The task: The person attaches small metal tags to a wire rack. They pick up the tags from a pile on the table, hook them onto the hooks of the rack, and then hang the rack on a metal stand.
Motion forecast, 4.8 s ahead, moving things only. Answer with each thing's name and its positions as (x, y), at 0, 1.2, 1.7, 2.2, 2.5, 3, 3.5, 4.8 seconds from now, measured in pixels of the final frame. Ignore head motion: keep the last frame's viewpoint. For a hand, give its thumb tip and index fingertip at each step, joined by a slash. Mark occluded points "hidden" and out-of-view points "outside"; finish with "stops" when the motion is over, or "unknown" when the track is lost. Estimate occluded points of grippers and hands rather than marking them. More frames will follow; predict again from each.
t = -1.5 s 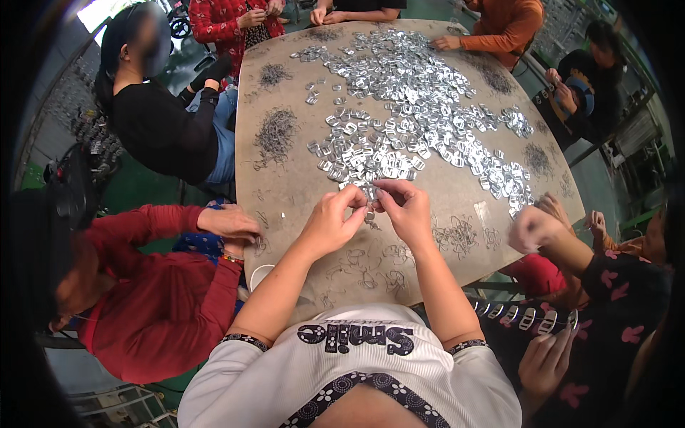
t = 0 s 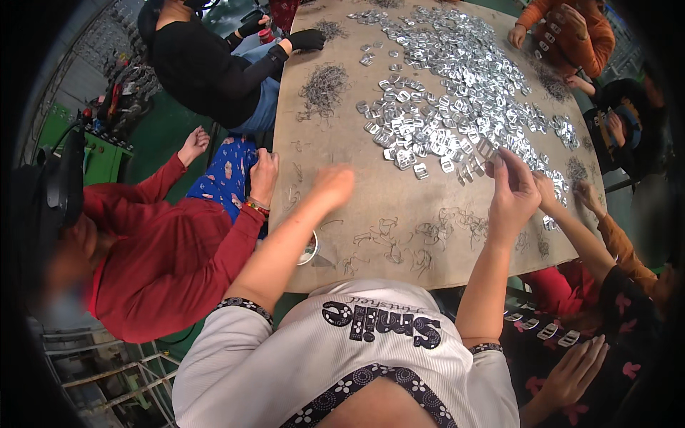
chain of metal tags on wire hooks: (473, 163) (466, 170) (469, 181) (421, 178) (409, 183) (397, 182) (422, 195) (479, 178)
small slotted metal tag: hidden hidden hidden hidden hidden (419, 165) (434, 157) (501, 154)
left hand: (343, 187)/(345, 186) (359, 234)/(356, 230) (365, 221)/(364, 220) (420, 166)/(417, 160) (404, 159)/(404, 153) (392, 166)/(393, 160) (418, 188)/(420, 181) (389, 229)/(387, 228)
right hand: (498, 161)/(500, 150) (500, 163)/(502, 153) (494, 168)/(496, 158) (437, 174)/(438, 161) (435, 167)/(434, 157) (414, 172)/(426, 170) (441, 163)/(442, 151) (507, 168)/(513, 155)

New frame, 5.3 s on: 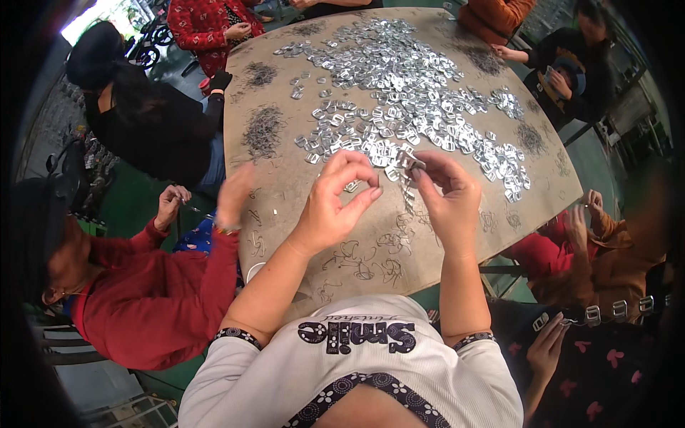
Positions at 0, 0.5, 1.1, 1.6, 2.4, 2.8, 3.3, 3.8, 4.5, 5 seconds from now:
chain of metal tags on wire hooks: (408, 184) (371, 197) (368, 193) (356, 194) (388, 197) (437, 161) (457, 161) (443, 164) (438, 168) (441, 172)
small slotted metal tag: hidden hidden hidden (388, 167) (390, 154) (464, 120) (484, 122) (477, 120) stops
left hand: (375, 197)/(372, 190) (376, 180)/(374, 173) (365, 166)/(364, 159) (342, 170)/(341, 161) (376, 181)/(377, 168) (377, 227)/(377, 226) (365, 240)/(364, 239) (293, 235)/(294, 233) (340, 262)/(338, 258) (350, 266)/(350, 264)
right hand: (417, 171)/(419, 155) (390, 182)/(393, 156) (387, 174)/(389, 149) (383, 172)/(391, 167) (401, 163)/(404, 148) (472, 136)/(481, 124) (488, 138)/(499, 126) (486, 136)/(494, 122) stops

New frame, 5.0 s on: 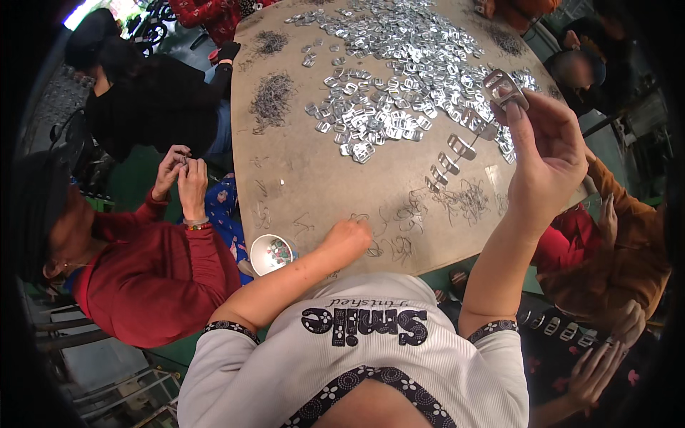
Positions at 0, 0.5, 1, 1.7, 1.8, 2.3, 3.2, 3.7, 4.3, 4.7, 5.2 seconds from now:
chain of metal tags on wire hooks: (464, 146) (449, 132) (448, 166) (431, 154) (410, 150) (357, 164) (347, 168) (420, 219) (439, 343) (417, 313) (404, 300)
small slotted metal tag: (504, 90) (478, 92) hidden hidden hidden hidden hidden hidden hidden hidden hidden
small slotted metal tag: hidden hidden hidden hidden hidden hidden (384, 99) (471, 162) hidden hidden hidden
left hand: (358, 240)/(358, 238) (357, 235)/(356, 234) (354, 238)/(353, 239) (371, 167)/(370, 159) (374, 134)/(372, 125) (363, 107)/(359, 101) (353, 132)/(353, 126) (434, 195)/(436, 177) (379, 134)/(378, 113) (389, 148)/(390, 127) (391, 215)/(390, 215)
right hand: (514, 107)/(526, 94) (485, 107)/(496, 93) (449, 97)/(458, 78) (435, 118)/(451, 87) (417, 122)/(430, 90) (383, 128)/(387, 102) (387, 108)/(388, 106) (478, 183)/(480, 163) (453, 355)/(457, 348) (426, 330)/(430, 322) (409, 312)/(408, 307)

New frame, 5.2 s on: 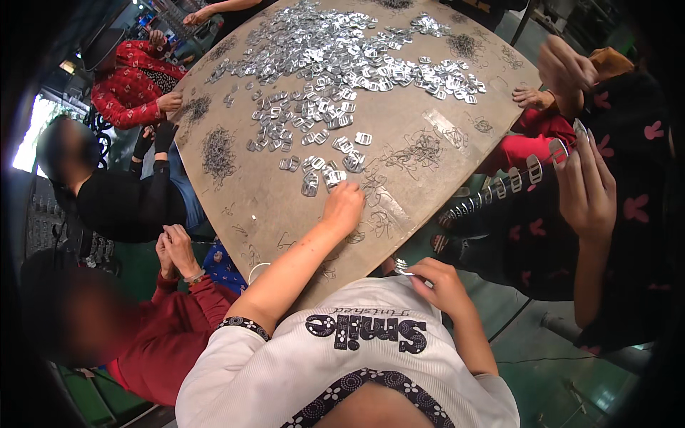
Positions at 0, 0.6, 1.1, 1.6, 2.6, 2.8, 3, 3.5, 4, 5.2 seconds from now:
chain of metal tags on wire hooks: (404, 269) (396, 262) (395, 264) (400, 275) (408, 246) (406, 246) (406, 254) (412, 250) (404, 256) hidden
left hand: (360, 201)/(360, 201) (363, 205)/(362, 204) (389, 262)/(388, 256) (393, 278)/(395, 274) (406, 265)/(402, 258) (402, 264)/(401, 259) (371, 229)/(370, 229) (347, 202)/(348, 200) (398, 255)/(398, 252) (405, 271)/(407, 267)
right hand: (414, 278)/(410, 273) (402, 269)/(401, 261) (401, 269)/(402, 263) (367, 186)/(369, 171) (417, 250)/(414, 239) (415, 253)/(413, 241) (421, 258)/(418, 247) (423, 257)/(420, 241) (411, 260)/(414, 238) (363, 168)/(365, 160)

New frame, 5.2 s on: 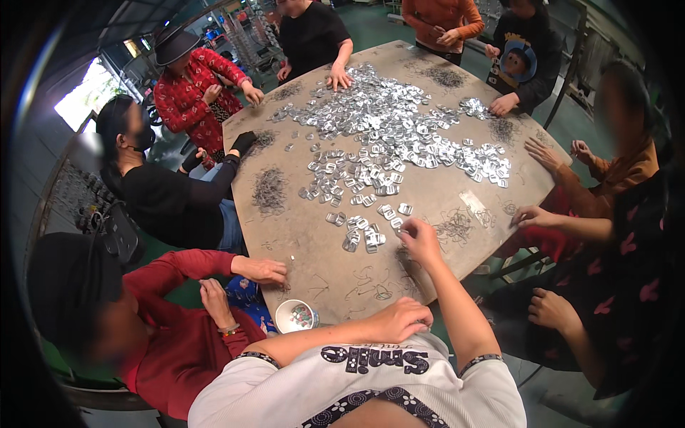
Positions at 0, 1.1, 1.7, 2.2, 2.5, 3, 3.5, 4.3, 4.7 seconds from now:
chain of metal tags on wire hooks: hidden (434, 309) (440, 312) (434, 317) (427, 317) (429, 316) (431, 330) (434, 324) (435, 321)
small slotted metal tag: hidden hidden hidden hidden hidden hidden hidden (383, 243) (437, 301)
left hand: (424, 330)/(426, 326) (428, 320)/(429, 316) (400, 253)/(402, 250) (390, 255)/(391, 252) (417, 313)/(420, 311) (422, 313)/(424, 308) (423, 328)/(426, 324) (422, 336)/(424, 332) (430, 325)/(431, 320)
right hand: (400, 235)/(403, 228) (442, 315)/(443, 306) (449, 319)/(449, 310) (446, 320)/(448, 307) (436, 322)/(443, 304) (434, 318)/(442, 299) (448, 308)/(448, 293) (388, 248)/(391, 244) (440, 308)/(440, 302)

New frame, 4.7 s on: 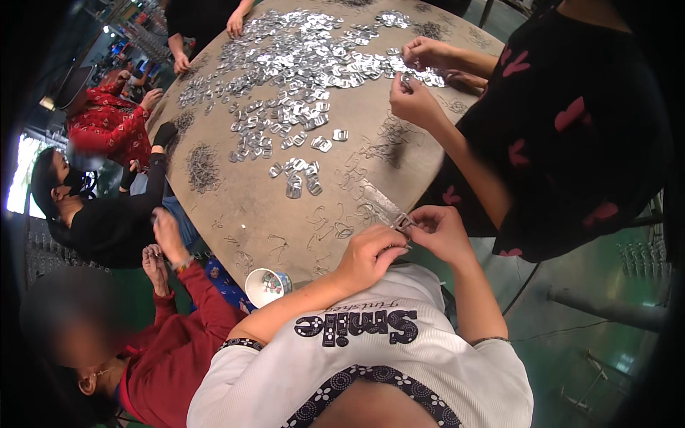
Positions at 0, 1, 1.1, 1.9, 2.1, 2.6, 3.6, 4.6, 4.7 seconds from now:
chain of metal tags on wire hooks: (407, 246) (408, 242) (408, 243) (398, 250) (401, 248) (404, 272) (392, 241) (397, 239) (400, 237)
left hand: (402, 252)/(401, 246) (344, 184)/(341, 183) (342, 186)/(341, 185) (393, 258)/(392, 249) (395, 251)/(394, 245) (396, 273)/(395, 271) (392, 252)/(389, 248) (345, 188)/(346, 189) (343, 186)/(344, 187)
right hand: (410, 229)/(407, 222) (420, 249)/(420, 241) (420, 250)/(420, 242) (404, 254)/(403, 247) (404, 253)/(404, 247) (348, 206)/(345, 198) (400, 230)/(401, 220) (416, 240)/(417, 232) (418, 240)/(420, 231)

